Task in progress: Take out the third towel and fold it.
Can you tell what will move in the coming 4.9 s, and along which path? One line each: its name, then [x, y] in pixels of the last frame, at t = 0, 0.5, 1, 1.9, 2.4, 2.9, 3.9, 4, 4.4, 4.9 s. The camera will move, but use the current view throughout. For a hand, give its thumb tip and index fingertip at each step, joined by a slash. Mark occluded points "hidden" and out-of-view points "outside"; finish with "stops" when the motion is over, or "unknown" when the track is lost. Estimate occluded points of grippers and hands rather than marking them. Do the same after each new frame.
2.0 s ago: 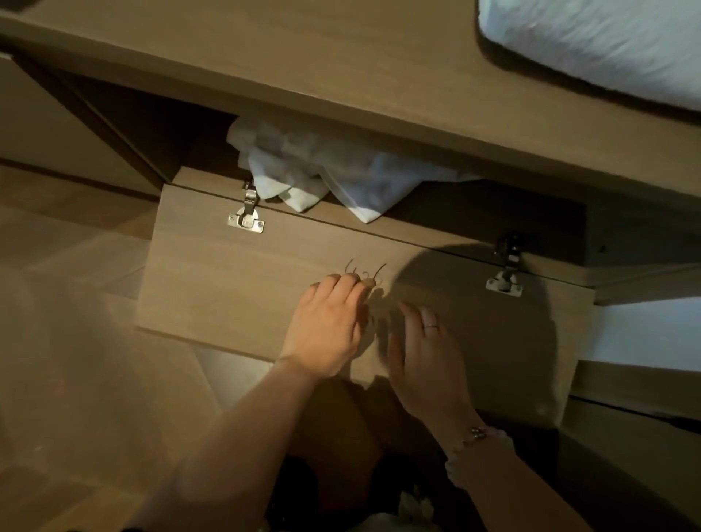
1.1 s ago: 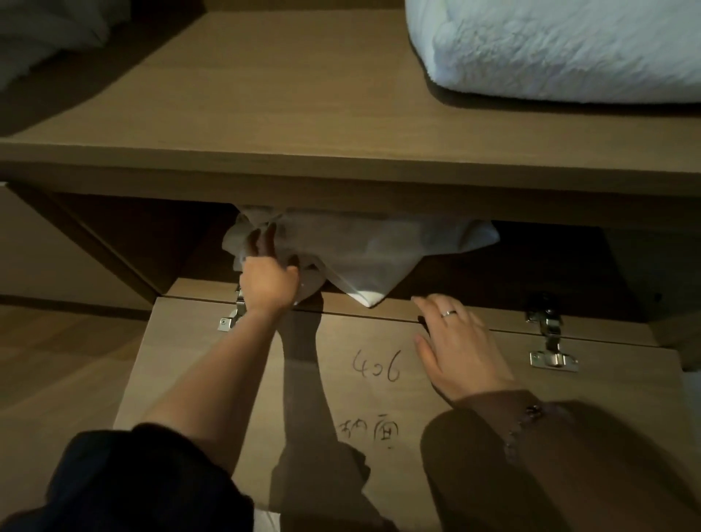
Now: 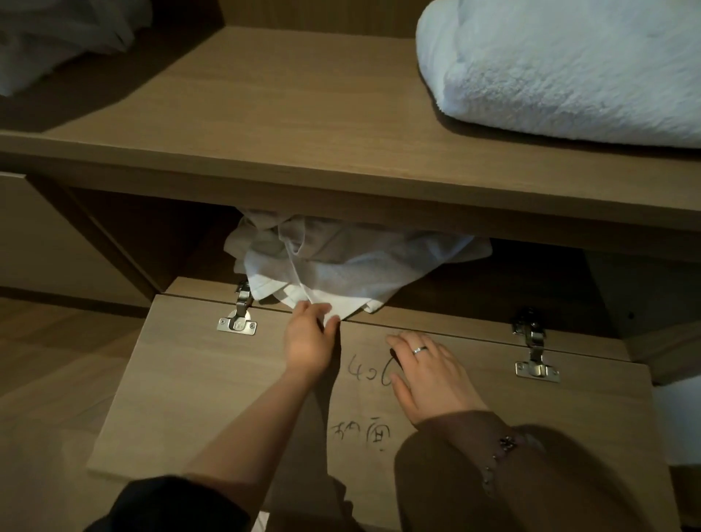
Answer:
white hand towel: [350, 263] [383, 301] [397, 313] [370, 407] hidden hidden hidden hidden hidden hidden
left hand: [334, 314]/[327, 306] [398, 405]/[402, 404] [350, 309]/[293, 296] [362, 382]/[365, 350] [336, 206]/[328, 207] unknown
right hand: [389, 396]/[387, 348] [410, 389]/[384, 315] [386, 380]/[387, 380] [348, 349]/[350, 338] [305, 203]/[306, 181] unknown

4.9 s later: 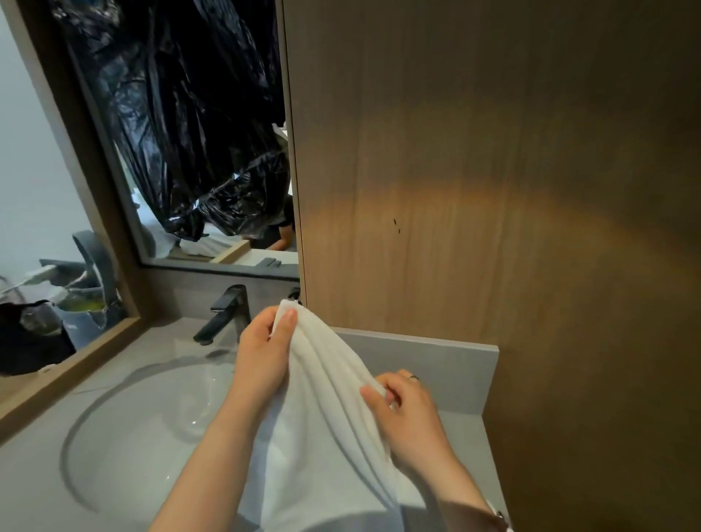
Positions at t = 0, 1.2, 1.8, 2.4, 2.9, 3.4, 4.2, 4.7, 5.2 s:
white hand towel: [323, 439] [318, 412] [332, 420] [322, 406] [329, 402] [329, 414] [336, 401] [333, 404] [321, 388]
left hand: [287, 307]/[302, 318] [307, 294]/[311, 309] [358, 310]/[348, 344] [292, 276]/[293, 297] [294, 288]/[302, 309] [358, 333]/[360, 334] [324, 300]/[338, 315] [312, 292]/[322, 309] [316, 294]/[316, 279]
right hand: [361, 384]/[381, 407] [383, 330]/[388, 361] [362, 316]/[372, 349] [385, 350]/[389, 380] [398, 333]/[413, 365] [358, 306]/[367, 345] [378, 324]/[377, 352] [389, 328]/[405, 375] [384, 317]/[401, 354]

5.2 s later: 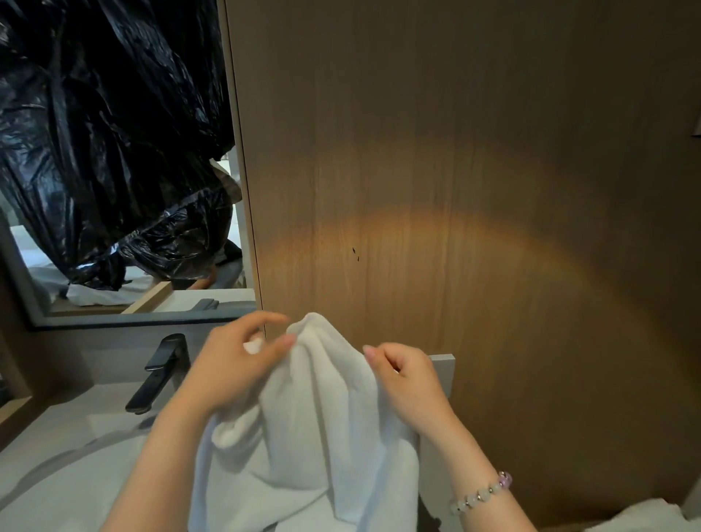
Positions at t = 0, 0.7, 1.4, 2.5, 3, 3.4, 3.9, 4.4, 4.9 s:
white hand towel: [315, 433] [330, 438] [339, 450] [318, 436] [318, 445] [331, 455] [350, 469] [363, 475] [360, 465]
left hand: [295, 333]/[291, 317] [304, 332]/[290, 364] [360, 394]/[342, 351] [287, 350]/[277, 382] [297, 357]/[298, 356] [316, 386]/[313, 343] [358, 386]/[347, 348] [381, 378]/[372, 340] [382, 377]/[369, 331]
right hand: [365, 346]/[392, 380] [365, 350]/[405, 395] [348, 342]/[391, 377] [367, 371]/[396, 398] [379, 364]/[394, 391] [365, 367]/[360, 380] [372, 366]/[355, 374] [383, 352]/[362, 370] [386, 359]/[369, 364]

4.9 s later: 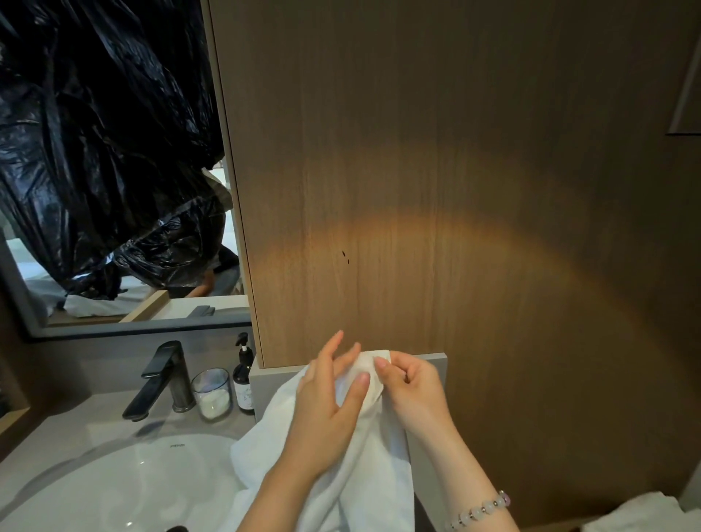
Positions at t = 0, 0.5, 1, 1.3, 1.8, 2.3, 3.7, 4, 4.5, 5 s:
white hand towel: [350, 461] [355, 451] [357, 457] [361, 454] [390, 444] [374, 435] [368, 425] [374, 435] [362, 420] [363, 417]
left hand: [368, 374]/[357, 331] [378, 367]/[360, 364] [378, 345]/[362, 355] [377, 347]/[366, 352] [391, 383]/[358, 403] [361, 384]/[345, 406] [324, 353]/[300, 393] [336, 417]/[294, 417] [313, 374]/[257, 386] [262, 342]/[265, 349]
right hand: [376, 358]/[358, 363] [379, 343]/[368, 366] [376, 331]/[372, 345] [388, 324]/[389, 348] [407, 320]/[400, 342] [424, 327]/[416, 341] [455, 322]/[446, 329] [462, 327]/[453, 340] [474, 299]/[465, 309] [498, 297]/[490, 305]

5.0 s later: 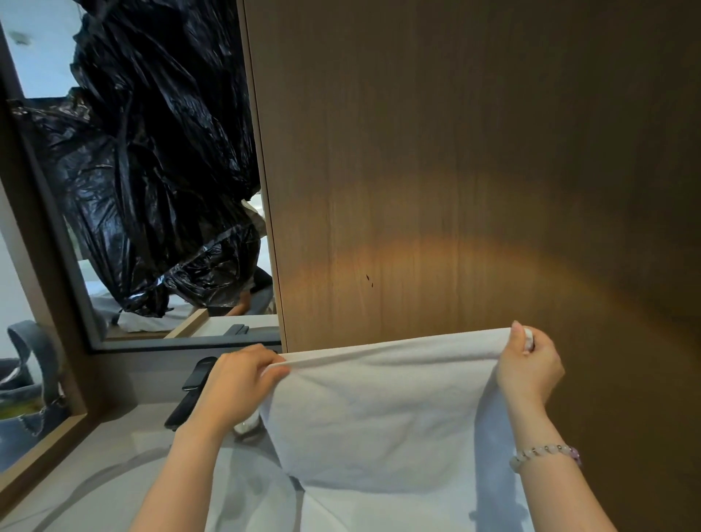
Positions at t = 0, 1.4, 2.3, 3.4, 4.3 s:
white hand towel: [383, 439] outside outside outside outside
left hand: [289, 360]/[292, 368] [238, 477]/[223, 517] outside [307, 444]/[301, 459] [289, 460]/[264, 460]
right hand: [522, 323]/[514, 330] [693, 428]/[661, 420] outside [481, 437]/[481, 446] [468, 448]/[477, 449]

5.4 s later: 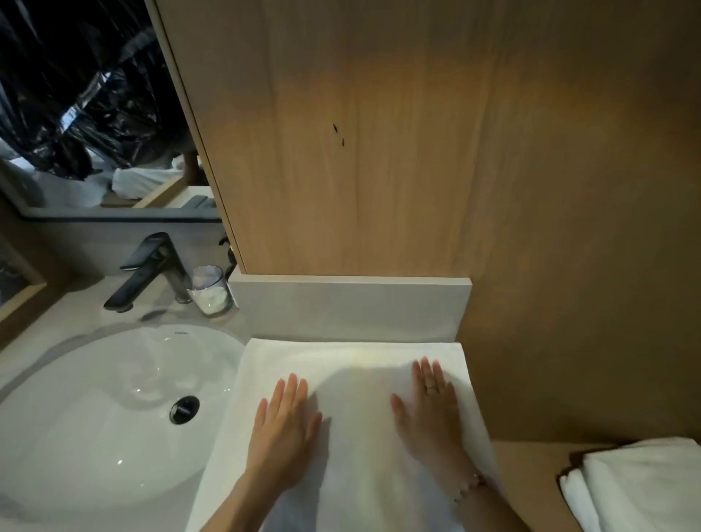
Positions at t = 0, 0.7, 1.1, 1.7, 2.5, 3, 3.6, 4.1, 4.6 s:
left hand: [319, 413]/[303, 373] [317, 500]/[312, 476] [250, 528]/[241, 473] outside outside outside outside outside outside
right hand: [391, 390]/[415, 365] [348, 522]/[368, 463] outside/[462, 485] outside outside outside outside outside outside

